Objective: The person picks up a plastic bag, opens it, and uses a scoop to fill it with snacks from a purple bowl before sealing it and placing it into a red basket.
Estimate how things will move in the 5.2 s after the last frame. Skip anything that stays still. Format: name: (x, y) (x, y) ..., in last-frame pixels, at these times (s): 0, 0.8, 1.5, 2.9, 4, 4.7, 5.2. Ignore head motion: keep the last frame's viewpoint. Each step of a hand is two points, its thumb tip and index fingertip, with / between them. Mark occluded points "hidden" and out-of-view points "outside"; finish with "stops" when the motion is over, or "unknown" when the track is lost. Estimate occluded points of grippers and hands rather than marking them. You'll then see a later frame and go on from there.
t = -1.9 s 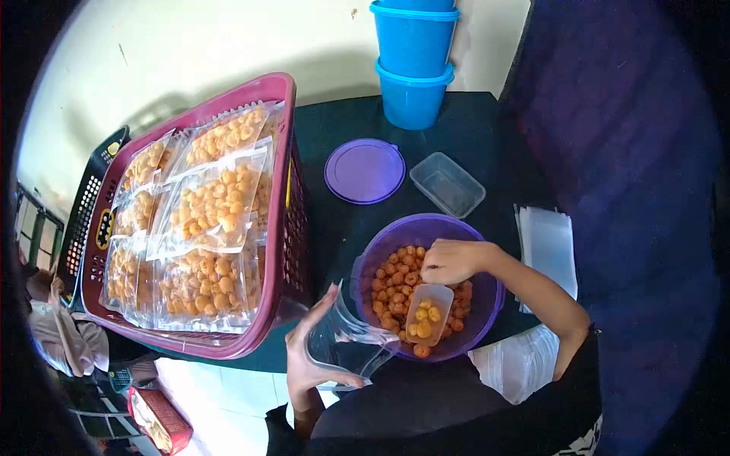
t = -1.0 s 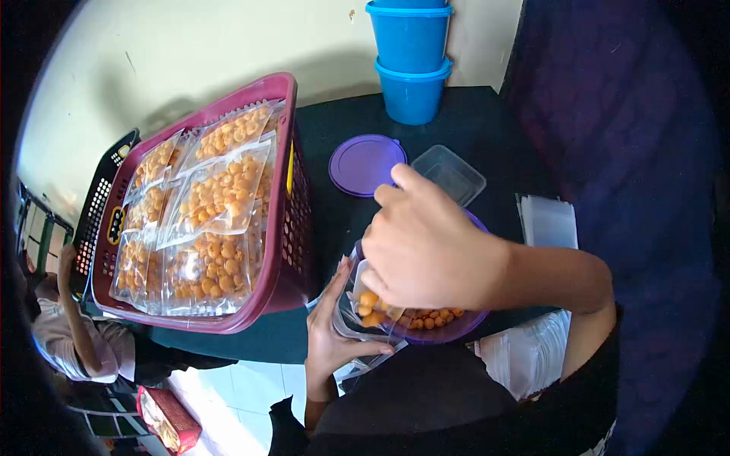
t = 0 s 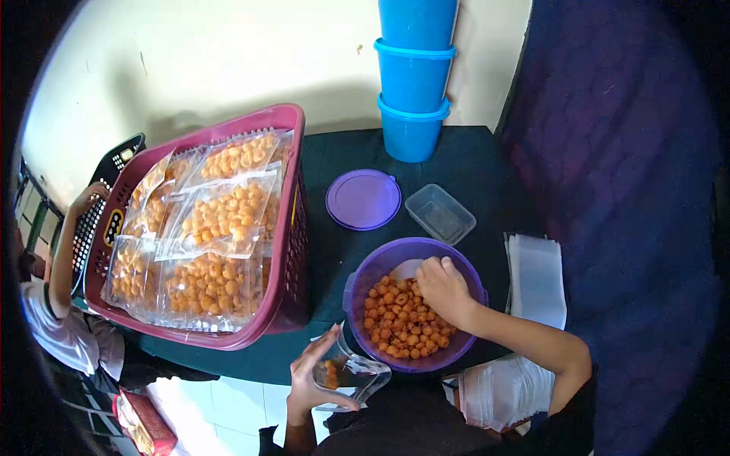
clear zip-top plastic bag: (346, 370) (349, 385) (340, 368) (360, 345) hidden hidden (339, 367)
translucent white plastic scoop: (409, 270) (422, 299) (405, 315) (445, 278) (451, 289) (426, 258) (423, 275)
left hand: (364, 405)/(333, 334) (360, 417)/(341, 350) (361, 407)/(320, 332) (390, 396)/(336, 308) unknown
right hand: (433, 280)/(433, 274) (433, 310)/(437, 296) (422, 288)/(430, 294) (475, 284)/(477, 273) (468, 298)/(469, 299) (450, 275)/(450, 277) (452, 290)/(449, 282)

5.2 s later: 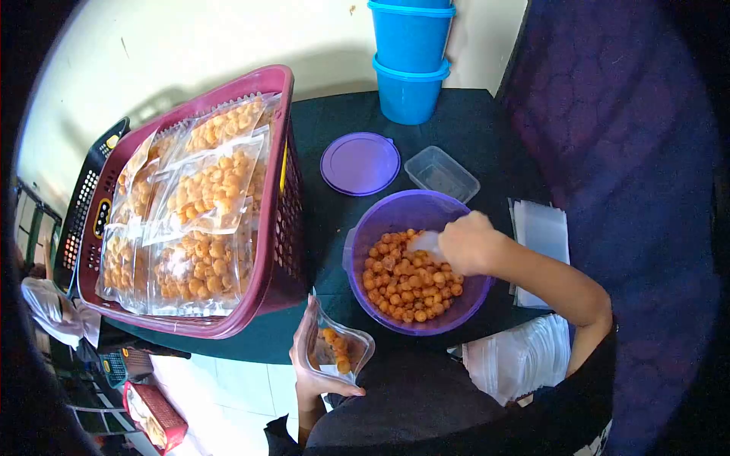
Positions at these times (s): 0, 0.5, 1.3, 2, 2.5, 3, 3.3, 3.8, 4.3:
clear zip-top plastic bag: (339, 349) (343, 345) (355, 335) (366, 333) (366, 333) (361, 338) (357, 341) (352, 345) (359, 336)
translucent white plastic scoop: (427, 244) (428, 248) (424, 238) (414, 255) (407, 270) (402, 274) (397, 279) (394, 272) (408, 258)
left hand: (367, 398)/(308, 307) (366, 394)/(313, 305) (376, 372)/(334, 298) (383, 370)/(349, 299) (382, 369)/(348, 299) (380, 375)/(341, 303) (379, 379)/(335, 307) (379, 381)/(328, 312) (387, 373)/(335, 299)
right hand: (458, 261)/(455, 252) (457, 266)/(455, 259) (439, 255)/(444, 245) (422, 252)/(445, 251) (420, 263)/(421, 261) (413, 260)/(419, 266) (411, 266)/(415, 265) (405, 256)/(410, 262) (423, 231)/(429, 237)

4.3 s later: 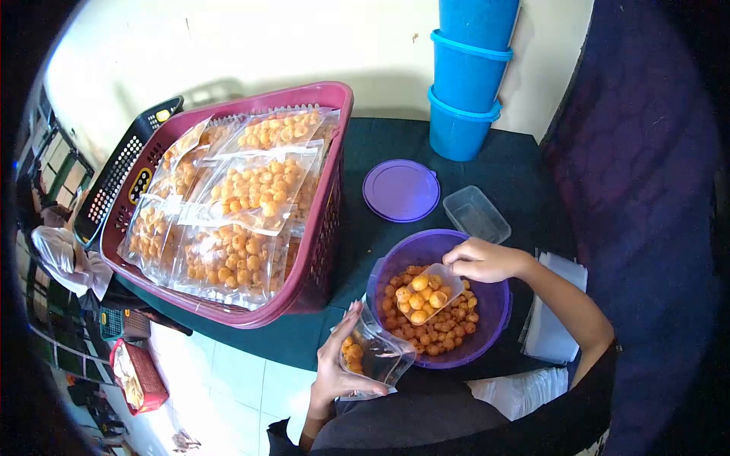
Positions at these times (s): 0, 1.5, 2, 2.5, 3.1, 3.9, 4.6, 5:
translucent white plastic scoop: (432, 291) (407, 269) (402, 281) (435, 307) (445, 321) (443, 332) (433, 313) (433, 314)
left hand: (389, 392)/(357, 315) (382, 396)/(365, 324) (385, 397)/(368, 325) (385, 398)/(367, 325) (386, 399)/(371, 326) (389, 396)/(373, 325) (385, 394)/(356, 324) (383, 401)/(357, 322)
right hand: (451, 268)/(455, 275) (437, 266)/(430, 263) (432, 284)/(425, 278) (452, 300)/(447, 296) (461, 313)/(463, 309) (464, 327)/(469, 317) (453, 301)/(463, 304) (458, 294)/(471, 293)

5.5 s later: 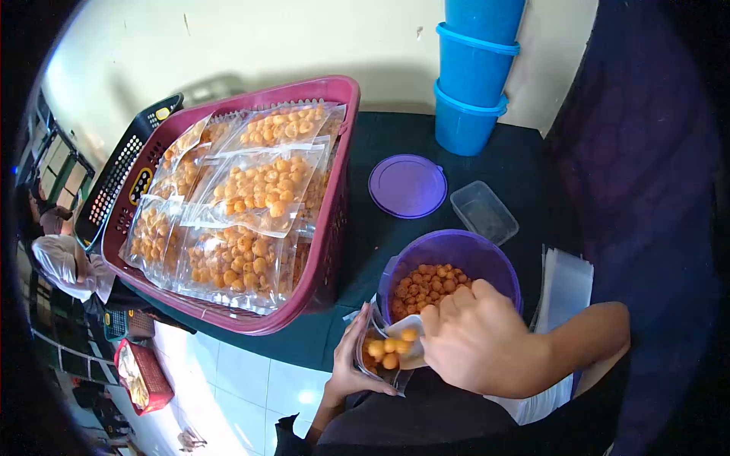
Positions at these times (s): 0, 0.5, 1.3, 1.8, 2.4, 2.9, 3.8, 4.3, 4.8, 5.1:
clear zip-top plastic bag: (381, 353) (371, 355) (316, 389) (385, 431) (398, 437) (364, 416) (350, 360) (363, 406) (372, 410) (380, 404)
translucent white plastic scoop: (401, 343) (482, 294) (486, 225) (486, 225) (486, 225) (486, 225) (486, 225) (514, 237) (446, 282) (439, 277)
left hand: (397, 392)/(364, 316) (386, 396)/(350, 323) (267, 404)/(281, 347) (302, 427)/(374, 378) (328, 447)/(408, 411) (304, 397)/(381, 385) (299, 345)/(367, 337) (315, 389)/(381, 381) (323, 403)/(388, 386) (335, 393)/(398, 377)
right hand: (434, 340)/(454, 330) (522, 309)/(531, 298) (533, 243)/(543, 231) (463, 444)/(462, 417) outside/(428, 447) (444, 451)/(438, 430) (509, 243)/(496, 259) (569, 276)/(557, 296) (477, 277)/(481, 276) (460, 273)/(470, 268)

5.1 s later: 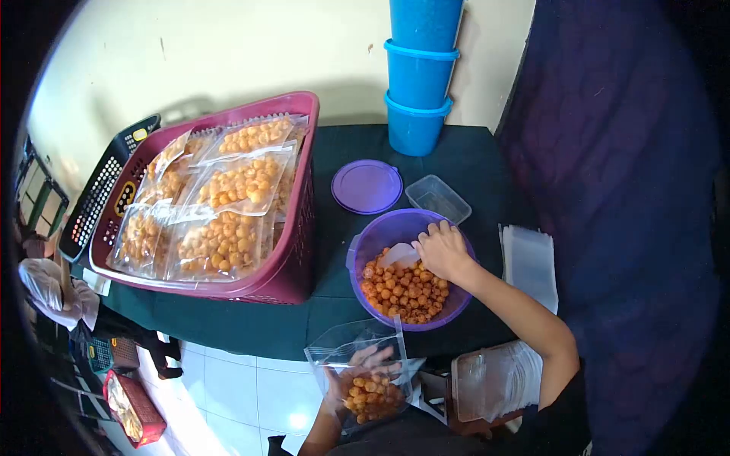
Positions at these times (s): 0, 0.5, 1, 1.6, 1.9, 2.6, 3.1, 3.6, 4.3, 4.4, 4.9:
clear zip-top plastic bag: (363, 372) (350, 346) (343, 355) (363, 376) (382, 380) (391, 353) (372, 353) (396, 377) (351, 408) (326, 411) (219, 387)
translucent white plastic scoop: (401, 255) (397, 276) (399, 282) (403, 252) (404, 266) (392, 291) (436, 263) (424, 260) stops
left hand: (319, 363)/(376, 345) (310, 340)/(373, 326) (296, 346)/(358, 330) (318, 349)/(382, 343) (339, 345)/(406, 345) (349, 310)/(422, 314) (324, 320)/(391, 310) (352, 345)/(403, 347) (297, 403)/(306, 401) (273, 406)/(281, 405) (193, 375)/(197, 375)
right hand: (418, 244)/(427, 242) (411, 250)/(427, 256) (419, 256)/(434, 266) (436, 238)/(447, 248) (429, 247)/(450, 262) (388, 262)/(403, 248) (447, 245)/(449, 234) (424, 332)/(407, 322) (381, 384)/(363, 379) (353, 390)/(336, 383) (233, 369)/(226, 363)

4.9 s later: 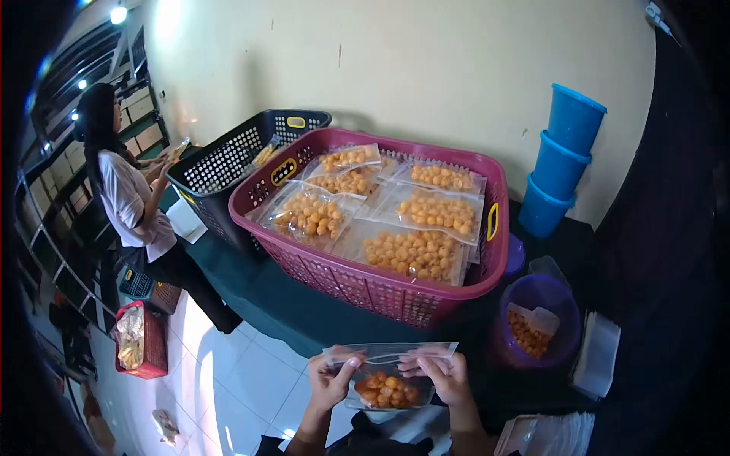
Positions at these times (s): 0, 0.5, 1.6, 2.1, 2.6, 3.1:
clear zip-top plastic bag: (389, 374) (379, 354) (435, 410) (475, 450) (488, 429) (486, 431)
left hand: (356, 358)/(361, 359) (356, 348)/(356, 339) (426, 413)/(431, 407) outside/(461, 453) (460, 445)/(466, 437) (447, 449)/(446, 445)
right hand: (421, 358)/(411, 353) (402, 347)/(398, 344) (465, 409)/(464, 403) (521, 434)/(530, 426) (533, 407)/(539, 402) (531, 402)/(537, 395)

